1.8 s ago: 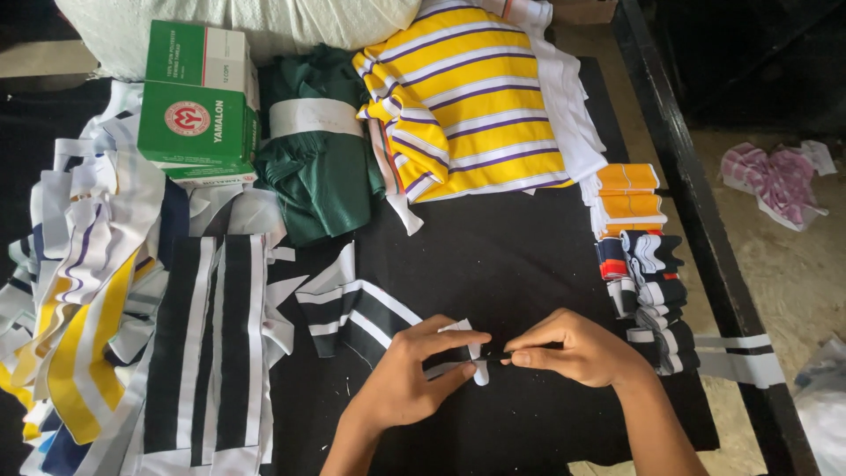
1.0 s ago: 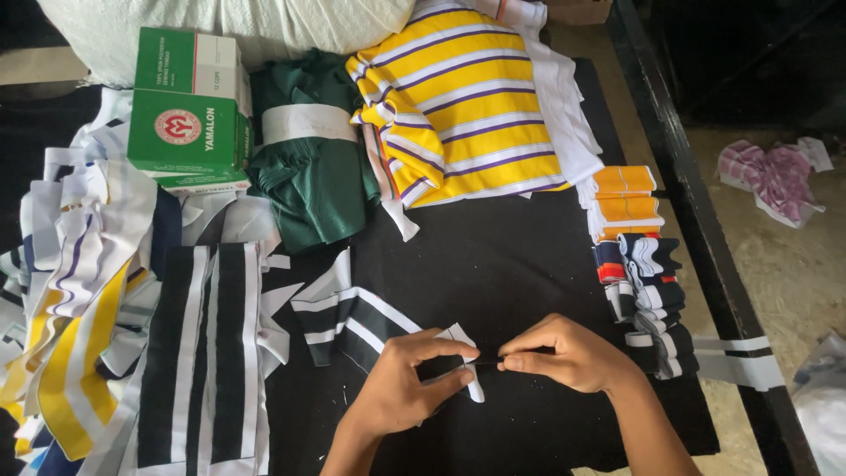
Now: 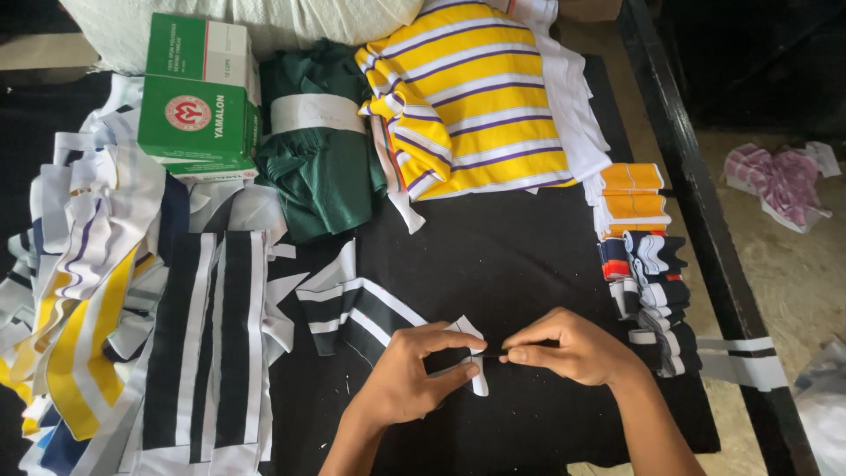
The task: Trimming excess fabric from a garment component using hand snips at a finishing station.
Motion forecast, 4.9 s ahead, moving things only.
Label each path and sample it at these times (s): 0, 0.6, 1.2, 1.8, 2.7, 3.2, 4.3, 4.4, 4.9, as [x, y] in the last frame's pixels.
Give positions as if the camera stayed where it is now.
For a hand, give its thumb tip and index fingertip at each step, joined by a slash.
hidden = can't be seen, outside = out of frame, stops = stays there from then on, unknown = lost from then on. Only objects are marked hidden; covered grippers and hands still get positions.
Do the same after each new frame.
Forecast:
left hand: [480, 367]/[486, 347] [479, 366]/[486, 345] [481, 372]/[488, 349] [481, 372]/[491, 350] [483, 376]/[495, 352] [484, 374]/[495, 348] [485, 378]/[501, 348] [485, 379]/[502, 349] [456, 381]/[491, 343]

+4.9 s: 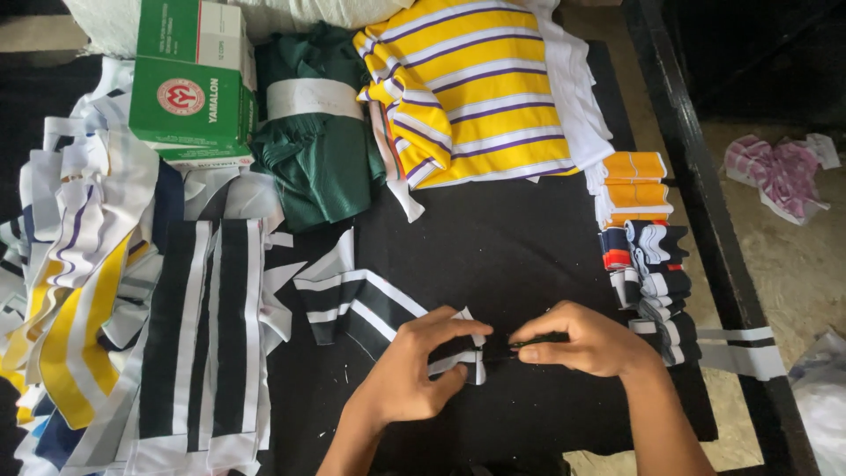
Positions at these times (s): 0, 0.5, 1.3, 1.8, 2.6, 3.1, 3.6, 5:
red and black thread snips: [517, 349] [517, 307] [531, 305] [529, 309] [518, 295] [524, 323] [523, 338] [510, 326]
left hand: [457, 370]/[492, 333] [470, 341]/[448, 335] [454, 324]/[459, 318] [487, 354]/[473, 347] [485, 351]/[482, 349] [474, 334]/[481, 319] [470, 332]/[482, 316] [482, 337]/[483, 314]
right hand: [521, 354]/[505, 345] [518, 324]/[493, 306] [512, 336]/[524, 330] [509, 339]/[526, 334] [499, 315]/[508, 316] [524, 330]/[506, 331] [522, 345]/[503, 337] [513, 332]/[499, 341]

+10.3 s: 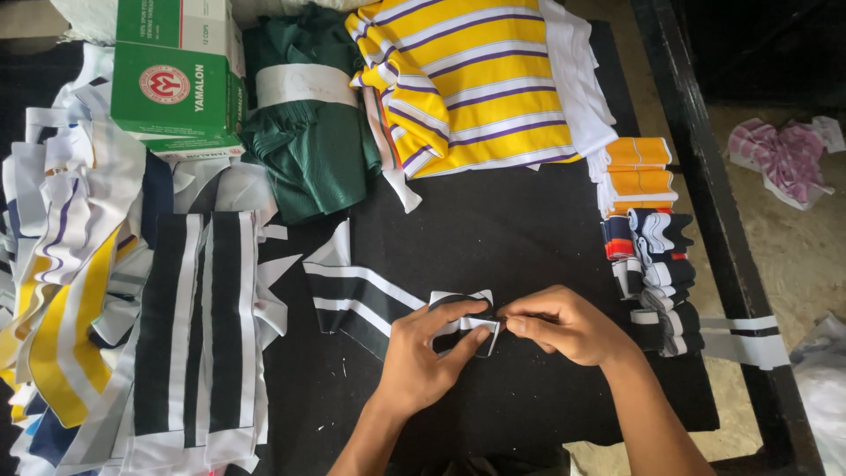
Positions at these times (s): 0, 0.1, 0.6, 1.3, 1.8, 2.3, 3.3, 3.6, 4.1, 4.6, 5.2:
right hand: [508, 324]/[531, 347] [509, 324]/[505, 343] [515, 322]/[498, 335] [515, 324]/[503, 342] [514, 328]/[503, 344] [511, 329]/[515, 350] [512, 328]/[499, 340] [515, 329]/[497, 333] [512, 328]/[496, 335] [509, 330]/[505, 346] [507, 329]/[518, 352]

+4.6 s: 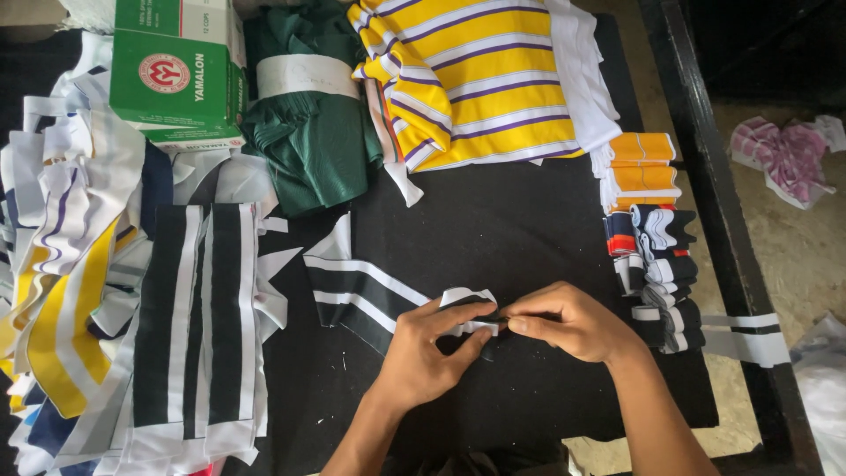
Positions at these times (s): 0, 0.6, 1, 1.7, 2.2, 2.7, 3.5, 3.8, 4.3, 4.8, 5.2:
left hand: [489, 334]/[493, 305] [489, 335]/[494, 306] [488, 334]/[490, 304] [488, 334]/[491, 304] [490, 338]/[494, 306] [483, 335]/[493, 303] [485, 340]/[491, 324] [485, 340]/[492, 322] stops
right hand: [511, 325]/[506, 341] [509, 324]/[519, 347] [514, 322]/[497, 328] [514, 323]/[497, 326] [509, 324]/[520, 347] [516, 324]/[500, 331] [520, 331]/[500, 334] [520, 331]/[500, 335] [516, 333]/[499, 337] [520, 331]/[501, 334] [511, 337]/[493, 333]

